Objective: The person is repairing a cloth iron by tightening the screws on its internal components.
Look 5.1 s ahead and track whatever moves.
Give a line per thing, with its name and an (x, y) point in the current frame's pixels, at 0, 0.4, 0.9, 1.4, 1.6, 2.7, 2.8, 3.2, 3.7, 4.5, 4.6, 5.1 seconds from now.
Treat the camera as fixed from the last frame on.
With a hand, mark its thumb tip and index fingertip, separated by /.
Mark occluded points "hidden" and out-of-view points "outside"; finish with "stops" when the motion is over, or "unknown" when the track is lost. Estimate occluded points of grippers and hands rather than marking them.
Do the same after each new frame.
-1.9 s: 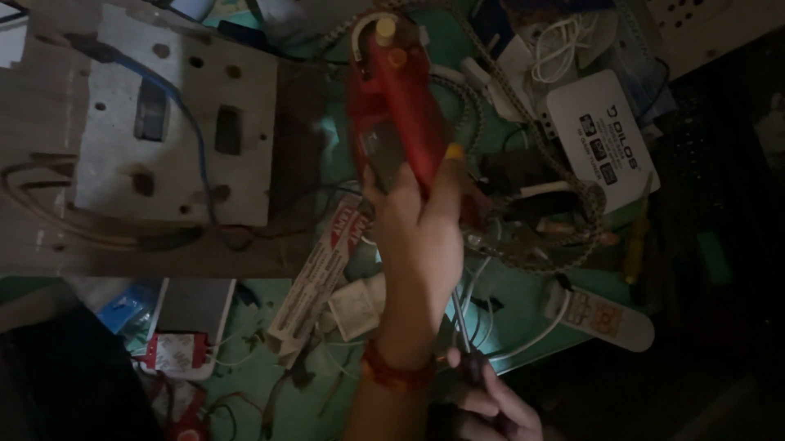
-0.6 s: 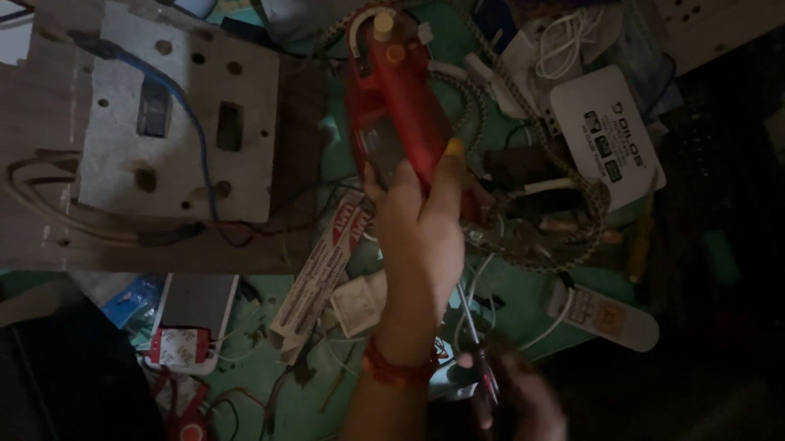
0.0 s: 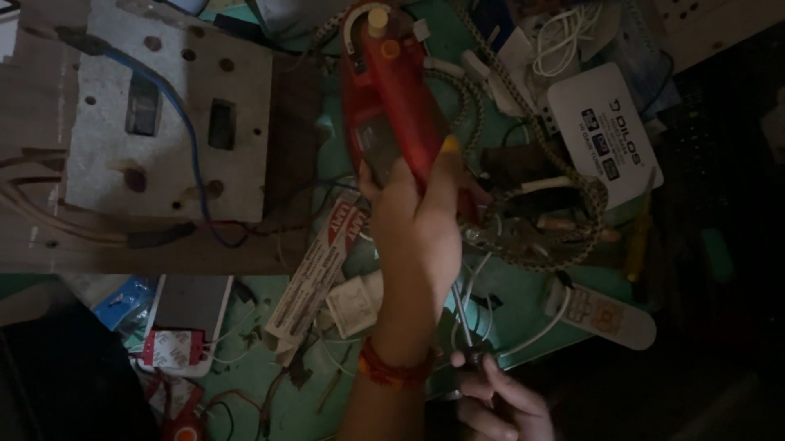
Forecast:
red clothes iron: (401, 110) (405, 107) (409, 105) (402, 104) (405, 103) (404, 106) (409, 104) (406, 101) (404, 96) (410, 94) (408, 96) (399, 103)
screwdriver with dark handle: (471, 350) (460, 347) (481, 339) (481, 335) (487, 336) (471, 342) (475, 339) (478, 335) (479, 330) (482, 322) (481, 324) (479, 332)
left hand: (447, 147)/(455, 179) (448, 152)/(449, 175) (451, 145)/(461, 174) (448, 143)/(458, 166) (448, 143)/(442, 113) (451, 146)/(459, 181) (453, 144)/(464, 185) (453, 143)/(437, 99) (446, 134)/(387, 89) (454, 134)/(467, 158) (451, 134)/(466, 154) (444, 142)/(447, 113)
right hand: (495, 360)/(463, 358) (465, 359)/(453, 344) (471, 357)/(493, 334) (490, 345)/(486, 326) (513, 356)/(473, 350) (471, 359)/(463, 365) (463, 356)/(464, 344) (503, 344)/(474, 328) (504, 341)/(468, 325) (477, 352)/(490, 318) (477, 350)/(490, 318) (506, 337)/(469, 326)

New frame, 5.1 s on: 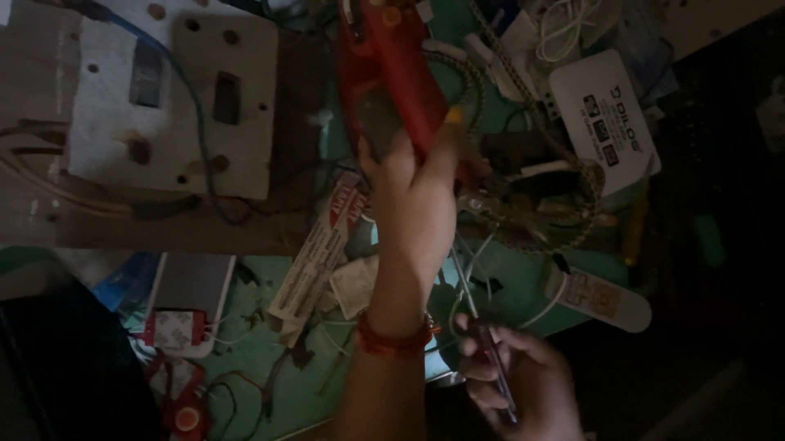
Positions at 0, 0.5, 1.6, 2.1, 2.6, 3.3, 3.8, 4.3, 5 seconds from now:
left hand: (448, 123)/(451, 94) (447, 123)/(460, 114) (446, 118)/(459, 118) (449, 116)/(464, 154) (445, 122)/(462, 117) (447, 118)/(462, 128) (443, 116)/(460, 148) (446, 114)/(466, 148) (441, 118)/(459, 158)
right hand: (505, 325)/(467, 313) (482, 323)/(462, 307) (496, 320)/(471, 323) (453, 329)/(453, 306) (493, 328)/(463, 308) (480, 324)/(453, 329) (464, 327)/(479, 301) (494, 326)/(459, 322) (462, 335)/(484, 313)

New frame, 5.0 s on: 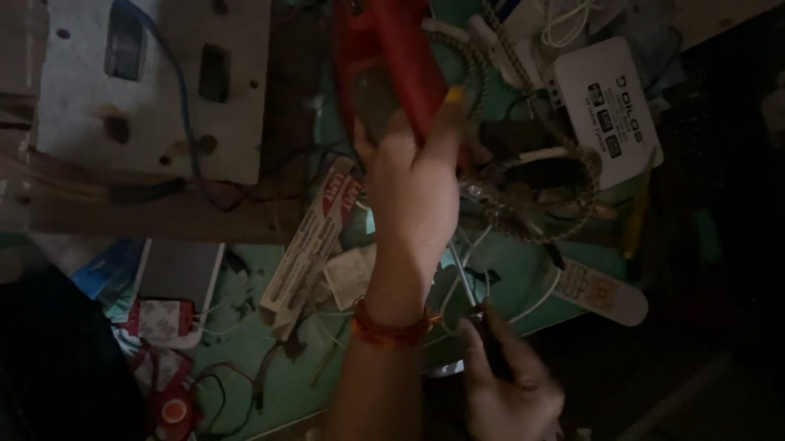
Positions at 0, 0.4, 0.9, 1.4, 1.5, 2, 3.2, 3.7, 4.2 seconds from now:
red clothes iron: (399, 61) (396, 61) (391, 64) (395, 62) (395, 59) (395, 60) (384, 96) stops
screwdriver with dark handle: (476, 310) (472, 314) (464, 315) (466, 310) (468, 309) (466, 309) (494, 304) (540, 330) (539, 328)
left hand: (448, 106)/(466, 149) (447, 105)/(469, 137) (445, 111)/(458, 142) (442, 107)/(463, 130) stops
right hand: (464, 330)/(486, 309) (499, 336)/(455, 319) (460, 332)/(463, 305) (485, 321)/(468, 296) (501, 322)/(458, 303) (485, 310)/(457, 328) (486, 319)/(476, 332) (533, 330)/(520, 342) (530, 335)/(515, 342)

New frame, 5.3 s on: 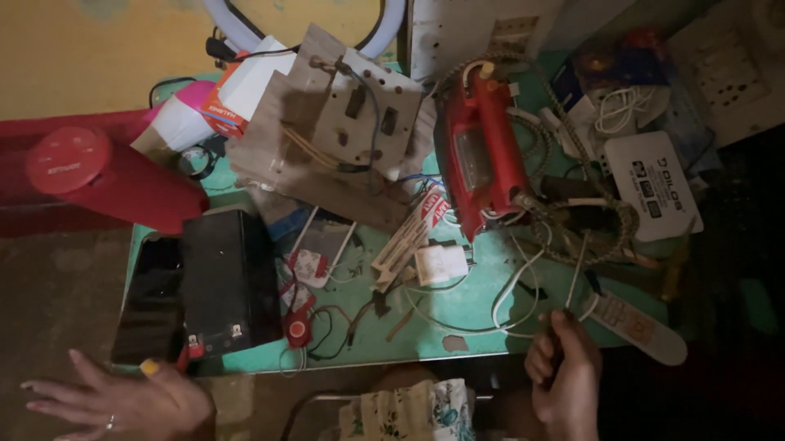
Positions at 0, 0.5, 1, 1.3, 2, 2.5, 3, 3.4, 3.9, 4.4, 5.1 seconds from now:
screwdriver with dark handle: (565, 310) (563, 309) (563, 309) (565, 308) (563, 310) (650, 244) (596, 275) (577, 262) (571, 259) (574, 259) (577, 255)
left hand: (152, 366)/(48, 415) (155, 352)/(135, 324) (197, 382)/(181, 351) (492, 313)/(459, 266) (477, 220)/(460, 174) (420, 207)/(428, 170) (409, 193)/(445, 177) (428, 193)/(464, 198) (402, 193)/(448, 196) stops
right hand: (560, 315)/(548, 320) (560, 316)/(546, 320) (560, 316)/(548, 320) (558, 315)/(546, 320) (559, 311)/(549, 321) (630, 247)/(608, 255) (580, 276)/(566, 293) (556, 261)/(550, 276) (552, 257)/(546, 271) (554, 259)/(546, 275) (560, 254)/(551, 267)

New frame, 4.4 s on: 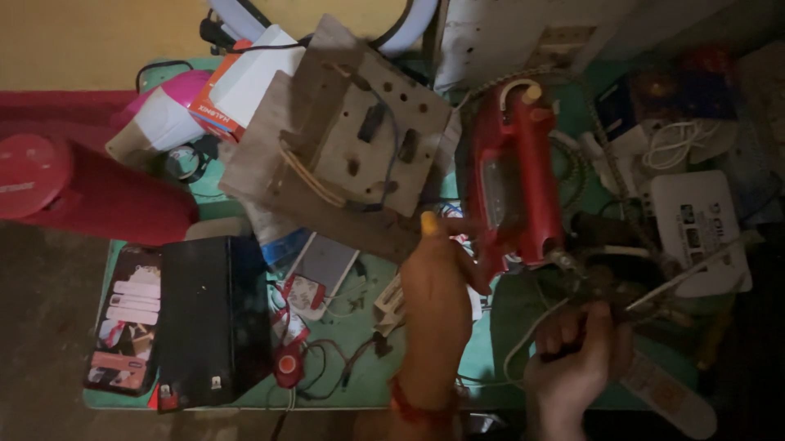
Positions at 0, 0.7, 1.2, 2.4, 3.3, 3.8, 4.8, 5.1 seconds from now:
red clothes iron: (515, 179) (515, 179) (515, 179) (515, 179) (529, 170) (536, 172) (535, 233) (508, 216)
screwdriver with dark handle: (623, 311) (629, 309) (629, 310) (677, 335) (706, 387) (715, 378) (725, 363) (734, 373)
left hand: (430, 225)/(482, 233) (438, 225)/(487, 233) (455, 224)/(494, 228) (527, 247)/(499, 224) (565, 265)/(557, 175) (584, 249)/(574, 172) (502, 194)/(483, 147) (477, 170)/(462, 127)
right hand: (598, 306)/(586, 323) (607, 305)/(595, 317) (609, 306)/(593, 322) (653, 331)/(633, 340) (693, 392)/(655, 382) (700, 382)/(664, 376) (710, 367)/(679, 364) (732, 389)/(687, 371)

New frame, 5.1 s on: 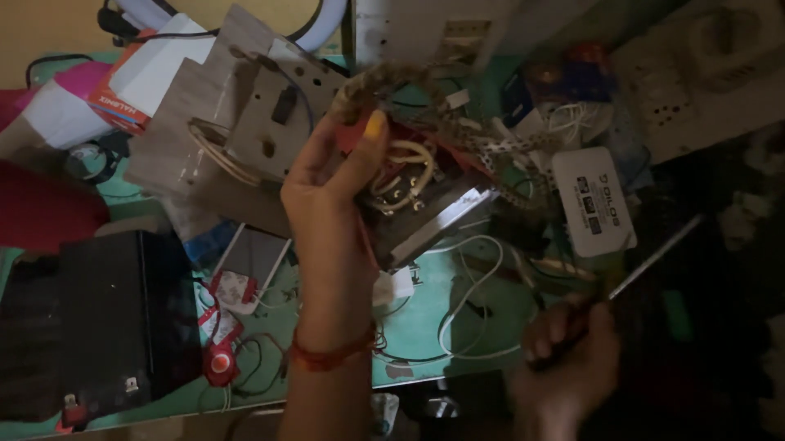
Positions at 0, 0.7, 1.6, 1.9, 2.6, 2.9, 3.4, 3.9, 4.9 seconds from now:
red clothes iron: (415, 181) (393, 165) (391, 165) (390, 165) (408, 174) (404, 173) (422, 181) (429, 185) (447, 192)
screwdriver with dark handle: (607, 299) (521, 330) (515, 320) (516, 322) (538, 326) (560, 328) (579, 331) (599, 331) (614, 332)
left hand: (372, 132)/(361, 99) (344, 115)/(346, 93) (341, 118)/(344, 91) (339, 119)/(341, 91) (361, 122)/(359, 89) (359, 123)/(356, 90) (386, 128)/(375, 89) (393, 136)/(387, 96) (414, 142)/(396, 94)
right hand: (607, 312)/(575, 304) (533, 342)/(512, 314) (530, 329)/(500, 305) (530, 333)/(501, 308) (547, 339)/(515, 311) (569, 344)/(534, 316) (586, 347)/(549, 316) (605, 342)/(570, 313) (615, 342)/(588, 318)

